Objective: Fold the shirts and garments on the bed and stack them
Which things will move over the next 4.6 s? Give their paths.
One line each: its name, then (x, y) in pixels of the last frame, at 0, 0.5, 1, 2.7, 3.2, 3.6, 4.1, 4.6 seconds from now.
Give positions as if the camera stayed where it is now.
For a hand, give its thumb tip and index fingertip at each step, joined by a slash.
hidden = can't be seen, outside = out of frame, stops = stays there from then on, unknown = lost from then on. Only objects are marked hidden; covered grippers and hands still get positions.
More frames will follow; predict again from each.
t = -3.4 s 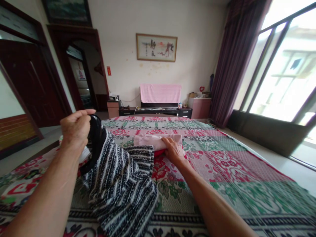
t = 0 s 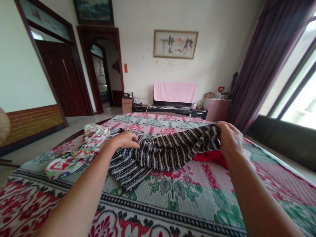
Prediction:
black and white striped sweater: (160, 153) (168, 145) (153, 153) (165, 163) (161, 134) (149, 140) (147, 143) (154, 170)
left hand: (138, 146)/(137, 144) (135, 128)/(134, 131) (146, 146)/(146, 146) (139, 149)/(139, 148) (127, 117)/(125, 115) (122, 115)/(120, 115) (136, 117)/(136, 117) (163, 136)/(168, 131)
right hand: (219, 124)/(216, 122) (236, 123)/(232, 120) (174, 148)/(171, 141) (190, 160)/(193, 163) (214, 122)/(210, 124) (201, 134)/(199, 131) (184, 145)/(184, 132) (164, 153)/(160, 144)

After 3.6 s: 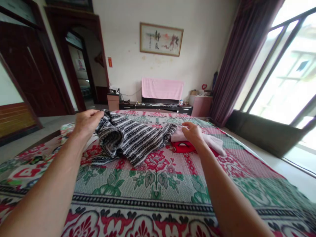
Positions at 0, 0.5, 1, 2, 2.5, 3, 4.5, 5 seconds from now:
black and white striped sweater: (134, 136) (130, 139) (132, 165) (143, 139) (139, 156) (136, 161) (76, 132) (72, 136)
left hand: (103, 112)/(102, 112) (118, 114)/(119, 113) (143, 131)/(150, 127) (111, 115)/(111, 119) (129, 148)/(126, 141) (143, 149)/(144, 147) (58, 138)/(50, 145) (135, 145)/(135, 145)
right hand: (183, 128)/(181, 125) (168, 139)/(168, 127) (148, 149)/(144, 140) (177, 128)/(176, 124) (163, 148)/(159, 140) (149, 153)/(144, 143) (160, 148)/(156, 144) (161, 147)/(156, 144)

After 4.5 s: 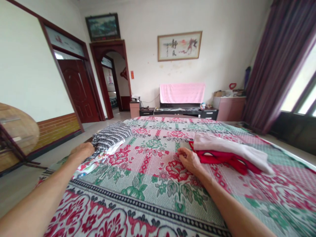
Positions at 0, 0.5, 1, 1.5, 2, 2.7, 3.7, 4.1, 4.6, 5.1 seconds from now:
pale pink shirt: (231, 149) (231, 149) (231, 149) (232, 149) (182, 159) (180, 158) (172, 145) (173, 150) (177, 156) (157, 146)
left hand: (97, 141)/(92, 147) (156, 151)/(156, 151) (161, 153)/(162, 153) (161, 153)/(162, 154) (153, 142)/(154, 140) (157, 147)/(158, 147) (145, 124)/(146, 123) (154, 131)/(155, 131) (165, 148)/(166, 148) (148, 122)/(147, 123)
right hand: (182, 156)/(178, 152) (183, 155)/(178, 152) (197, 146)/(193, 137) (218, 143)/(217, 143) (171, 154)/(169, 152) (200, 144)/(198, 144) (192, 133)/(190, 136) (190, 136)/(185, 134) (179, 138)/(175, 135) unknown

